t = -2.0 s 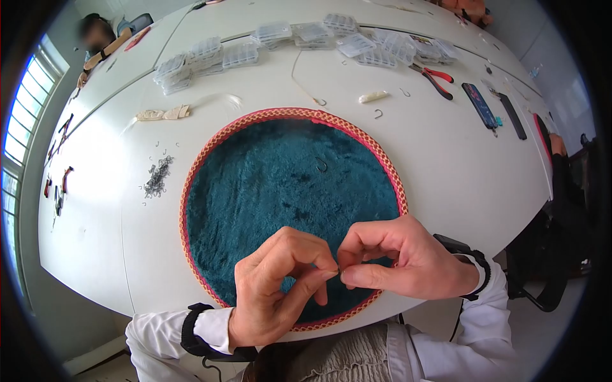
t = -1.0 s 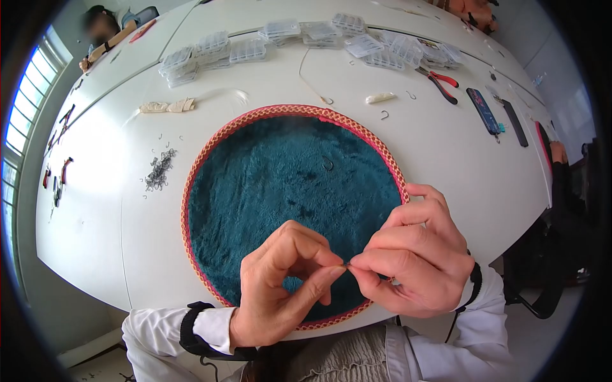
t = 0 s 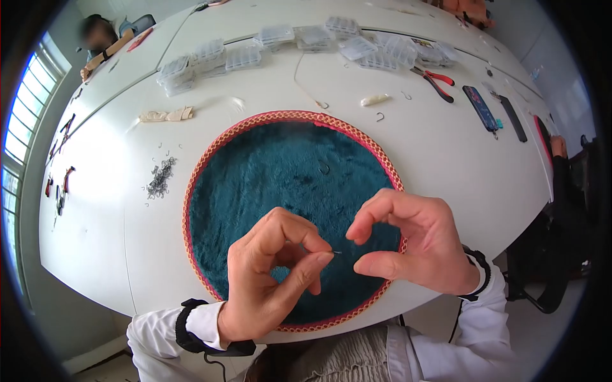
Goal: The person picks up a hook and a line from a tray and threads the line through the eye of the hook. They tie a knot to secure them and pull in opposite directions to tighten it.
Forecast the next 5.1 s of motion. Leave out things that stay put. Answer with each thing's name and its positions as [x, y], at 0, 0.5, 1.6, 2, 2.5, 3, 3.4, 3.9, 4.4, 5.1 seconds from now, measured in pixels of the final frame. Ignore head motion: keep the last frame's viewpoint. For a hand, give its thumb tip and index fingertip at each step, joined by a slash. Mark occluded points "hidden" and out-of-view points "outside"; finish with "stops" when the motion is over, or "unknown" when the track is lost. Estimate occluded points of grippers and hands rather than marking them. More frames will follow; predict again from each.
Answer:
small metal fishing hook with thin line: [337, 252] [340, 260] [347, 272] [335, 250] [339, 255] [344, 260] [345, 265] [337, 247] [354, 272] [383, 242]
left hand: [323, 255]/[317, 251] [330, 264]/[321, 265] [328, 266]/[330, 264] [326, 256]/[317, 253] [326, 257]/[322, 264] [335, 265]/[330, 269] [332, 274]/[326, 266] [329, 255]/[319, 256] [342, 277]/[338, 283] [368, 247]/[362, 251]
right hand: [357, 267]/[353, 247] [357, 259]/[359, 254] [360, 274]/[348, 272] [346, 290]/[338, 229] [353, 262]/[356, 246] [369, 256]/[364, 249] [364, 259]/[364, 257] [358, 259]/[361, 246] [369, 276]/[374, 268] [393, 245]/[390, 243]

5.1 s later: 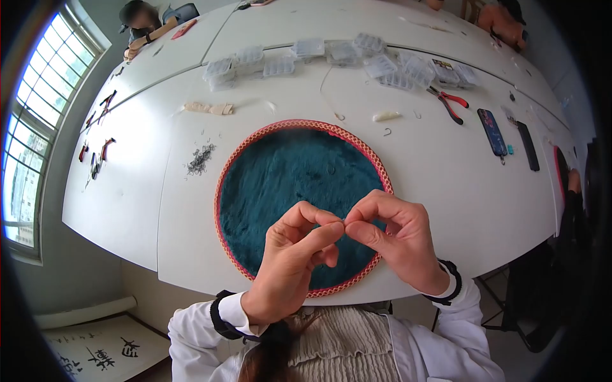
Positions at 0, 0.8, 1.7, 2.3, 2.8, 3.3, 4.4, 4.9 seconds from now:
small metal fishing hook with thin line: [344, 223] [319, 151] [307, 144] [312, 149] [309, 157] stops
left hand: [333, 225]/[329, 227] [308, 154]/[311, 143] [295, 147]/[294, 147] [299, 158]/[298, 153] [293, 169]/[290, 161] [290, 170]/[294, 157] [294, 160]/[290, 162] [294, 164]/[292, 165]
right hand: [350, 227]/[351, 227] [326, 146]/[312, 157] [313, 149]/[317, 142] [317, 153]/[321, 146] [322, 159]/[323, 152] [315, 167]/[314, 158] [328, 168]/[319, 152] [328, 166]/[318, 159]

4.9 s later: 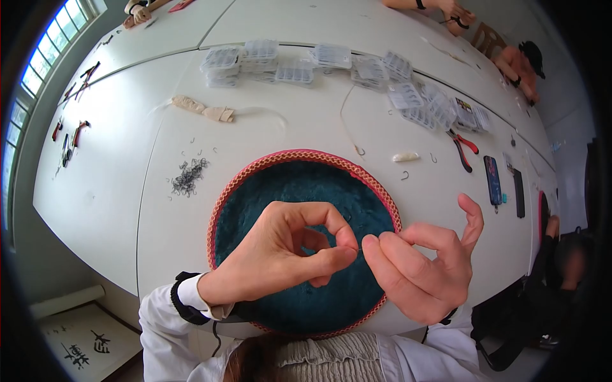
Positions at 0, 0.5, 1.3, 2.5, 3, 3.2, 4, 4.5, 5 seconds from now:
left hand: [347, 256]/[342, 255] [338, 256]/[336, 251] [326, 258]/[342, 256] [352, 273]/[348, 248] [356, 261]/[347, 252] [351, 258]/[345, 246] [352, 262]/[348, 249] [346, 259]/[341, 255] [341, 256]/[340, 250]
right hand: [380, 257]/[377, 255] [362, 248]/[370, 246] [359, 265]/[366, 261] [373, 255]/[382, 255] [373, 250]/[383, 248] [370, 252]/[380, 253] [374, 258]/[376, 252] [375, 259]/[377, 253] [364, 255]/[362, 248]

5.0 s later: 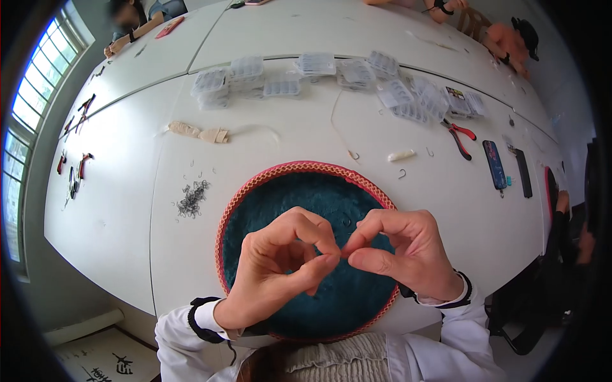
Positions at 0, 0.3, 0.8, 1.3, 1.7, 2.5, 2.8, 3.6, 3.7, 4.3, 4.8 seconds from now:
left hand: [333, 262]/[330, 257] [336, 262]/[333, 256] [339, 260]/[334, 256] [333, 251]/[327, 247] [328, 256]/[316, 239] [335, 261]/[326, 252] [330, 248]/[323, 246] [329, 260]/[321, 251] [327, 258]/[320, 251] [330, 251]/[321, 251] [330, 256]/[320, 258]
right hand: [355, 260]/[353, 253] [362, 256]/[368, 254] [362, 252]/[369, 252] [353, 253]/[338, 256] [350, 255]/[338, 250] [347, 250]/[335, 246] [340, 260]/[339, 244] [367, 244]/[366, 243] [371, 241]/[369, 239] [356, 249]/[357, 242] [356, 250]/[354, 244]

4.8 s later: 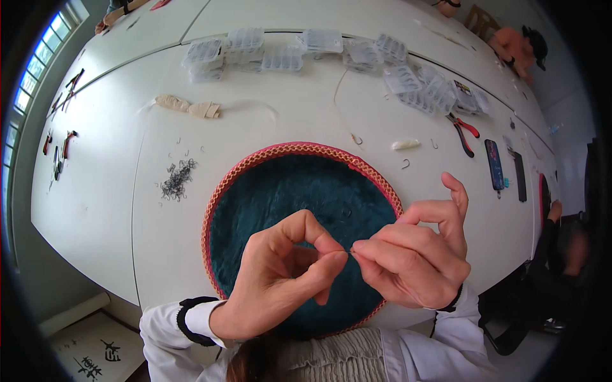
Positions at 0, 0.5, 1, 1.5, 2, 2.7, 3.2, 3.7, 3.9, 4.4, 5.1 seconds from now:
small metal fishing hook with thin line: [349, 251] [352, 252] [351, 252] [358, 257] [346, 248] [351, 259] [350, 280] stops
left hand: [339, 258]/[327, 260] [341, 262]/[333, 258] [334, 264]/[333, 257] [335, 266]/[347, 265] [332, 252]/[326, 244] [341, 265]/[331, 258] [340, 288]/[324, 289] [336, 290]/[322, 291] [339, 287]/[323, 289] [336, 286]/[325, 290] [339, 287]/[329, 286]
right hand: [366, 250]/[368, 246] [373, 251]/[371, 253] [372, 253]/[373, 254] [366, 262]/[362, 259] [365, 258]/[368, 243] [370, 270]/[366, 257] [382, 287]/[377, 287] [368, 280]/[365, 273] stops

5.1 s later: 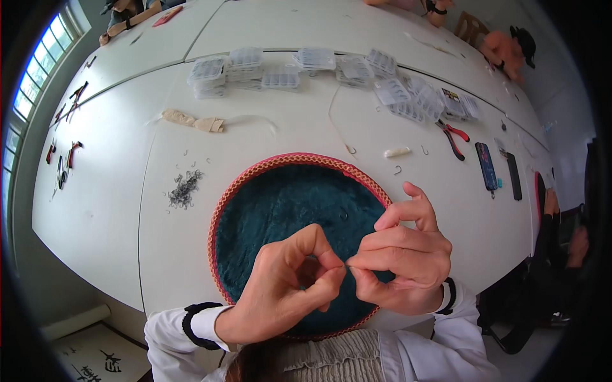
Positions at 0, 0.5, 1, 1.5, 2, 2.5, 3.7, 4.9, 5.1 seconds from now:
small metal fishing hook with thin line: [346, 265] [344, 264] [343, 262] [342, 261] [343, 261] [345, 262] [349, 259] [356, 277] [361, 287]
left hand: [337, 275]/[328, 273] [336, 271]/[324, 269] [337, 270]/[321, 275] [339, 270]/[323, 272] [333, 273]/[324, 269] [328, 272]/[328, 268] [335, 263]/[334, 258] [345, 280]/[335, 281] [348, 291]/[341, 292]
right hand: [364, 265]/[359, 262] [355, 268]/[358, 264] [362, 264]/[363, 257] [363, 263]/[361, 256] [362, 263]/[364, 256] [359, 268]/[363, 259] [355, 269]/[360, 259] [365, 288]/[371, 281] [369, 295]/[369, 289]

